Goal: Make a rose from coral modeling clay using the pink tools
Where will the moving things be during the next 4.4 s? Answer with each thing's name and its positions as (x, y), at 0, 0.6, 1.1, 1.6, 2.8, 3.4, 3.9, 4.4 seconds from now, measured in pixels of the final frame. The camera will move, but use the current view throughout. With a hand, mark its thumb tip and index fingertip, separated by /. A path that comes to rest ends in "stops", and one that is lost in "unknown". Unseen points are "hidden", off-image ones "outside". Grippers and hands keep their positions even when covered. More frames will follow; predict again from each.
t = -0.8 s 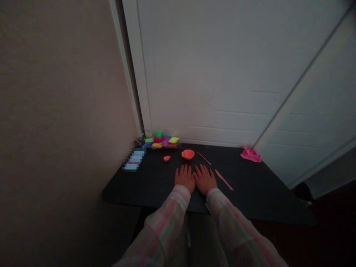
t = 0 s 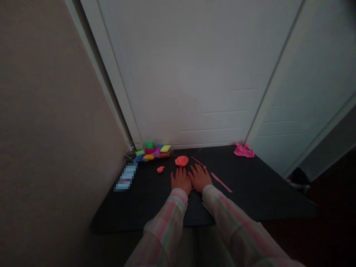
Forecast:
left hand: (188, 175)/(184, 168) (189, 185)/(185, 175) (188, 178)/(184, 170) (188, 173)/(185, 167) (188, 175)/(185, 168) (189, 186)/(185, 177) (187, 173)/(181, 166) (189, 191)/(184, 180)
right hand: (189, 172)/(191, 166) (191, 183)/(193, 173) (189, 175)/(191, 167) (190, 173)/(191, 165) (190, 174)/(192, 167) (191, 185)/(192, 176) (188, 172)/(190, 165) (191, 191)/(191, 180)

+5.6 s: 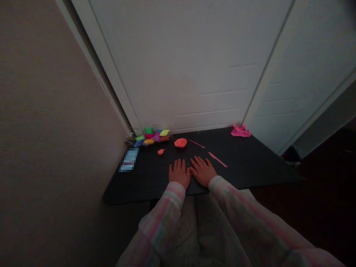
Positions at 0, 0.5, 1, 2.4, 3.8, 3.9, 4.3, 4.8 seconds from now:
thin coral clay strand: hidden (190, 169) (191, 170) (191, 172) (191, 175) (191, 177) (191, 175) (190, 172)
right hand: (190, 169)/(191, 160) (188, 159)/(188, 152) (188, 161)/(188, 154) (189, 167)/(191, 158) (192, 171)/(192, 161) (192, 175)/(192, 164) (191, 170)/(192, 161) (190, 163)/(192, 155)

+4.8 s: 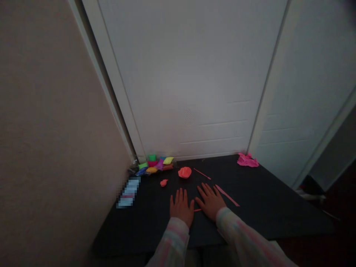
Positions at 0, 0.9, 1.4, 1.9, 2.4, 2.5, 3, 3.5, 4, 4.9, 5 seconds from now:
thin coral clay strand: (197, 211) (198, 213) (198, 209) (200, 224) (198, 208) (198, 205) (199, 216) (198, 210) (202, 204) (202, 208) (201, 207)
left hand: (192, 200)/(186, 191) (193, 207)/(187, 196) (192, 199)/(185, 190) (196, 223)/(188, 206) unknown
right hand: (196, 198)/(198, 187) (199, 206)/(200, 193) (197, 198)/(198, 187) (204, 226)/(204, 207) unknown

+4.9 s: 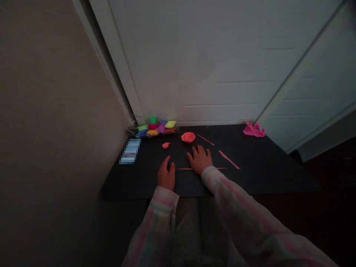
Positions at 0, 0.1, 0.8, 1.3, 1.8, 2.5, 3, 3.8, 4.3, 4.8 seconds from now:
left hand: (172, 163)/(169, 156) (172, 163)/(169, 156) (171, 163)/(169, 155) (193, 155)/(191, 148) (195, 154)/(191, 149) (194, 154)/(189, 148) (196, 158)/(190, 151) (194, 152)/(189, 145) unknown
right hand: (188, 154)/(193, 147) (188, 154)/(193, 147) (208, 141)/(211, 135) (201, 151)/(202, 145) (199, 152)/(201, 146) (197, 152)/(201, 145) (198, 155)/(200, 147) (196, 150)/(199, 143) (199, 162)/(201, 153) (196, 151)/(198, 144)

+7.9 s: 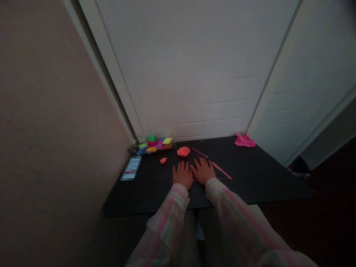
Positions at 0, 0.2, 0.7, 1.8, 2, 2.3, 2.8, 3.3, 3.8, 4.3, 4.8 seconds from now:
thin coral clay strand: (195, 180) (195, 182) (195, 186) (197, 188) (197, 186) (196, 185) (197, 184) (198, 192) (196, 184) (198, 190) (196, 185)
left hand: (191, 170)/(187, 163) (191, 172)/(188, 165) (191, 175)/(188, 166) (185, 175)/(179, 165) (191, 176)/(186, 167) (192, 172)/(187, 165) unknown
right hand: (191, 167)/(194, 160) (192, 170)/(195, 162) (192, 174)/(196, 165) (203, 170)/(207, 161) (196, 173)/(198, 165) (194, 170)/(197, 162) (194, 169)/(197, 162) (196, 182)/(199, 172) unknown

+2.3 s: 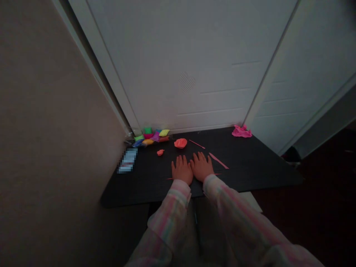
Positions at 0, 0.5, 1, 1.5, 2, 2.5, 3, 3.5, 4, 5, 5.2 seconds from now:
pink plastic clay knife: (219, 161) (219, 161) (219, 161) (219, 161) (219, 161) (219, 161) (218, 160) (218, 159) (223, 168) (216, 176) (214, 173)
right hand: (192, 161)/(194, 154) (192, 161)/(194, 154) (193, 173)/(196, 163) unknown

